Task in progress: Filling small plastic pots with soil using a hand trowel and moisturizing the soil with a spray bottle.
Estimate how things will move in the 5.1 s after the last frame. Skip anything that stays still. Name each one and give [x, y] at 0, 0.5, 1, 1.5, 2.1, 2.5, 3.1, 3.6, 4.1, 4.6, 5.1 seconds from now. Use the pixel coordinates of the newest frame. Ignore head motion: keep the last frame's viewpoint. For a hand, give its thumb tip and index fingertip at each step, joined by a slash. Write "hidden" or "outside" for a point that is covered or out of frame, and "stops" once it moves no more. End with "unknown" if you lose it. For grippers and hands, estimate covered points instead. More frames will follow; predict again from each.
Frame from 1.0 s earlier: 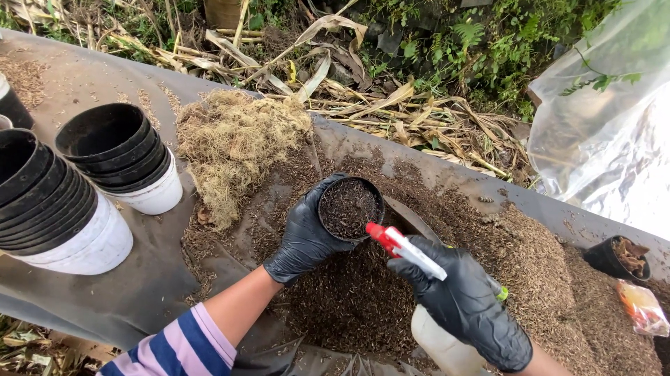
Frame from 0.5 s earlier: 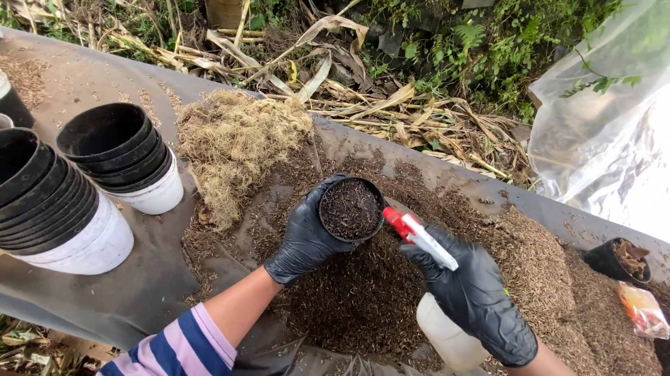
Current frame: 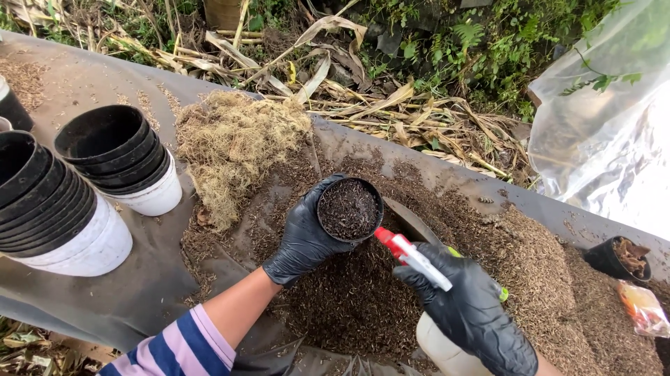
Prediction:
white spray bottle with red nozzle: [439, 332] [411, 323] [434, 331] [441, 304] [419, 295] [414, 313] [436, 334] [450, 312] [435, 314] [428, 325] [476, 323]
right hand: [415, 263]/[406, 253] [374, 266]/[369, 241] [396, 277]/[396, 247] [414, 236]/[409, 220] [381, 220]/[391, 201] [375, 255]/[370, 226] [419, 258]/[405, 246] [426, 241]/[418, 248] [408, 246]/[402, 238] [406, 258]/[400, 237] [482, 258]/[457, 246]

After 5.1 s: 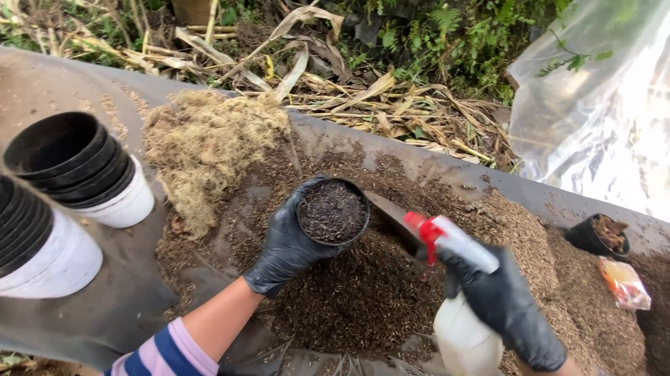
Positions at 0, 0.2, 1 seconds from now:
white spray bottle with red nozzle: [461, 313] [523, 257] [488, 152]
right hand: [463, 248]/[438, 236] [556, 180]/[522, 177] [516, 104]/[534, 120]

